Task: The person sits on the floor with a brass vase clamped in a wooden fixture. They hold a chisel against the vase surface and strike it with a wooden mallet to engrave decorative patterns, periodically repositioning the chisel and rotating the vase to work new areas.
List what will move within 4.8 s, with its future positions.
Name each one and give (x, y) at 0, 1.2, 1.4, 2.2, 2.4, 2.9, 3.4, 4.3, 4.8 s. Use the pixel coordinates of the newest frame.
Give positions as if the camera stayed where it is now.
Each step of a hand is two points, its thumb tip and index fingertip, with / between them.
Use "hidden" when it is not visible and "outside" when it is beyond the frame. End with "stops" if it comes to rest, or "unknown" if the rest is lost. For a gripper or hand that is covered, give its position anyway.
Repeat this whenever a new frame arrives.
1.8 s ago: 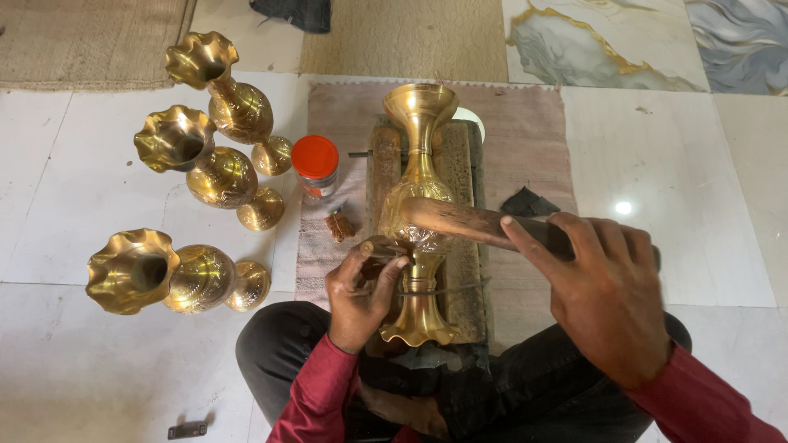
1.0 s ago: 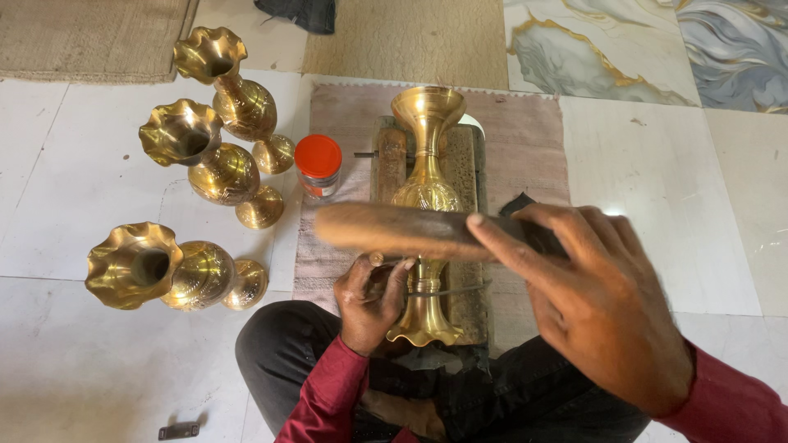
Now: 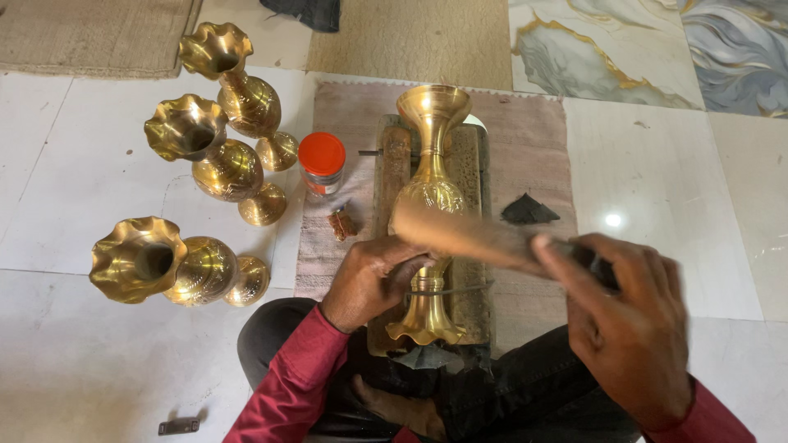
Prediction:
wooden mallet stick: (523, 251) (502, 245) (488, 238) (481, 221) (485, 222) (517, 207) (514, 205) (422, 205) (472, 217)
left hand: (422, 263)/(431, 247) (413, 266)/(423, 249) (415, 264)/(416, 248) (411, 261)/(399, 250) (410, 261)/(396, 249) (400, 256)/(388, 247) (402, 258)/(388, 245) (404, 256)/(395, 247) (407, 257)/(402, 246)
right hand: (572, 285)/(551, 245) (549, 271)/(517, 238) (558, 269)/(501, 227) (501, 251)/(437, 221) (501, 247)/(440, 218) (544, 237)/(484, 198) (549, 234)/(491, 197) (473, 239)/(402, 199) (520, 246)/(440, 211)

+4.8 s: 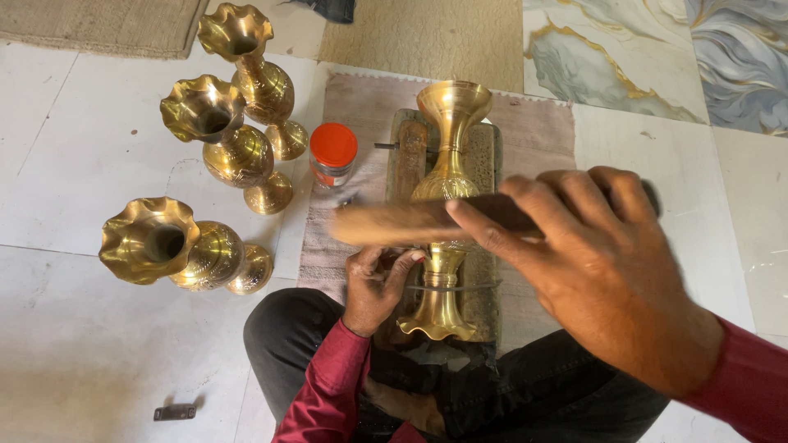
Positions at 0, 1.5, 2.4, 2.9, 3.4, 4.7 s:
wooden mallet stick: (492, 215) (472, 217) (433, 183) (446, 191) (532, 240) (546, 284)
small engraving chisel: hidden hidden (389, 242) (384, 242) (438, 249) hidden
left hand: (416, 253)/(412, 242) (418, 258)/(419, 242) (413, 252)/(398, 245) (410, 254)/(395, 243) (421, 263)/(445, 247) (422, 264)/(445, 254)
right hand: (538, 247)/(464, 208) (518, 243)/(458, 211) (437, 224)/(390, 182) (481, 223)/(425, 180) (568, 271)/(550, 227) (575, 307)/(573, 272)

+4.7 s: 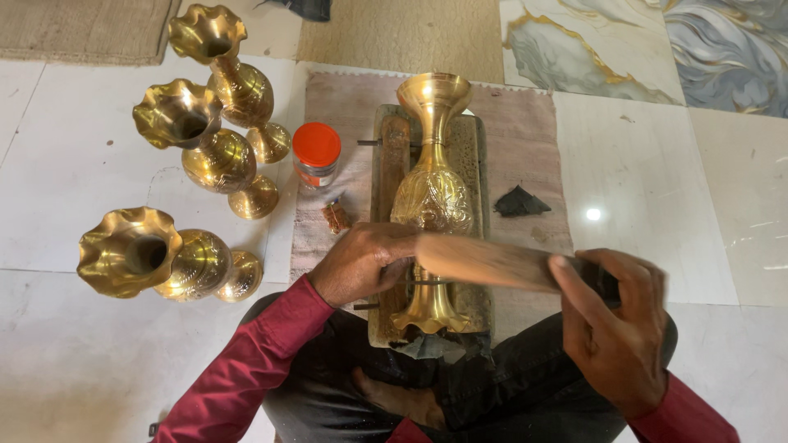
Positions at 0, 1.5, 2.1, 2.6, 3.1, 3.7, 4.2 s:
wooden mallet stick: (536, 269) (537, 253) (537, 267) (545, 261) (526, 260) (577, 280) (525, 276)
small engraving chisel: hidden (452, 257) (457, 256) (462, 256) (468, 255) (473, 256) (484, 257)
left hand: (412, 258)/(435, 246) (419, 263)/(457, 249) (425, 268)/(461, 243) (429, 254)/(475, 243) (434, 264)/(471, 242) (442, 271)/(482, 244) (446, 260)/(495, 244)
right hand: (564, 291)/(560, 255) (561, 289)/(552, 245) (557, 291)/(565, 261) (563, 300)/(570, 259) (544, 295)/(546, 251) (552, 301)/(581, 270) (520, 310)/(527, 261)

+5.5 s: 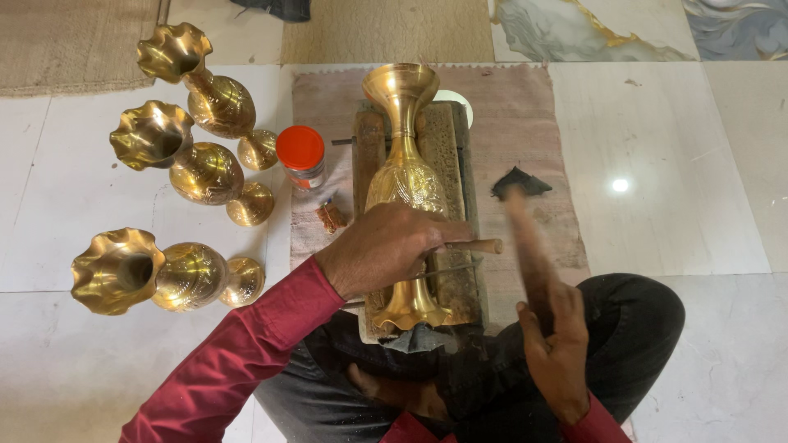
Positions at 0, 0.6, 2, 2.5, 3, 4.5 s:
wooden mallet stick: (536, 271) (541, 272) (501, 304) (510, 312) stops
small engraving chisel: (470, 245) (475, 241) (321, 292) (367, 316) (380, 326) (419, 335)
left hand: (435, 251)/(482, 232) (430, 245)/(481, 222) (346, 298)/(346, 294) (375, 319)/(373, 298) (376, 324)/(377, 309) (408, 333)/(404, 322)
right hand: (523, 307)/(541, 261) (530, 303)/(560, 264) (495, 316)/(501, 284) (431, 329)/(437, 312) (440, 319)/(446, 313) (442, 319)/(451, 295)

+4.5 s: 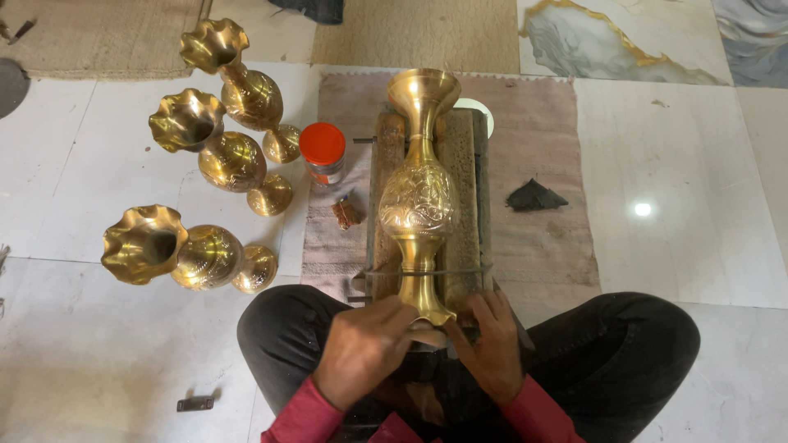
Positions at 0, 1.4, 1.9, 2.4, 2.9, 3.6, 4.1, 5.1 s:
wooden mallet stick: (517, 325) (536, 258) (524, 250) (522, 229) (519, 227) (603, 263) (534, 254) (519, 209)
small engraving chisel: (422, 335) (411, 233) (410, 246) (411, 251) (427, 247) (453, 240) (461, 243) (419, 235)
left hand: (411, 331)/(408, 320) (411, 253)/(418, 228) (411, 250)/(417, 232) (407, 257)/(411, 239) (410, 254)/(416, 234) (433, 252)/(461, 229) (440, 253)/(467, 233) (421, 251)/(424, 232)
right hand: (446, 323)/(457, 299) (528, 298)/(550, 254) (539, 290)/(526, 247) (542, 277)/(525, 233) (540, 273)/(522, 231) (564, 292)/(607, 254) (537, 295)/(537, 247) (547, 258)/(534, 209)

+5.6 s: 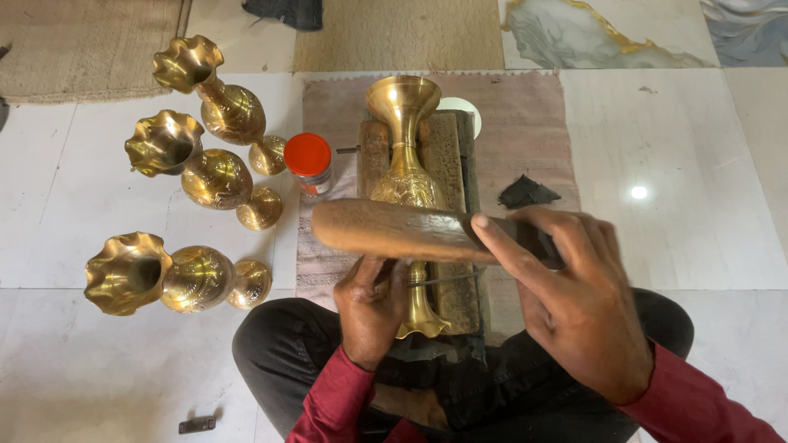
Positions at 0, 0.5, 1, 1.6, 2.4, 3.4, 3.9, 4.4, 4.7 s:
wooden mallet stick: (458, 236) (485, 235) (516, 218) (482, 229) (524, 262) (501, 243) (478, 209) (470, 208) (441, 225)
small engraving chisel: (391, 251) (375, 259) (376, 246) (382, 253) hidden hidden hidden hidden hidden
left hand: (404, 264)/(399, 253) (392, 257)/(387, 248) (397, 254)/(386, 236) (398, 255)/(396, 238) (416, 263)/(435, 243) (410, 263)/(423, 246) (409, 253)/(405, 238) (404, 254)/(395, 247) (404, 258)/(391, 240)
right hand: (521, 270)/(474, 225) (540, 269)/(497, 227) (544, 254)/(496, 208) (520, 260)/(455, 223) (547, 286)/(539, 255) (546, 266)/(522, 234) (526, 229)/(453, 202) (503, 245)/(420, 205) (499, 252)/(413, 211)

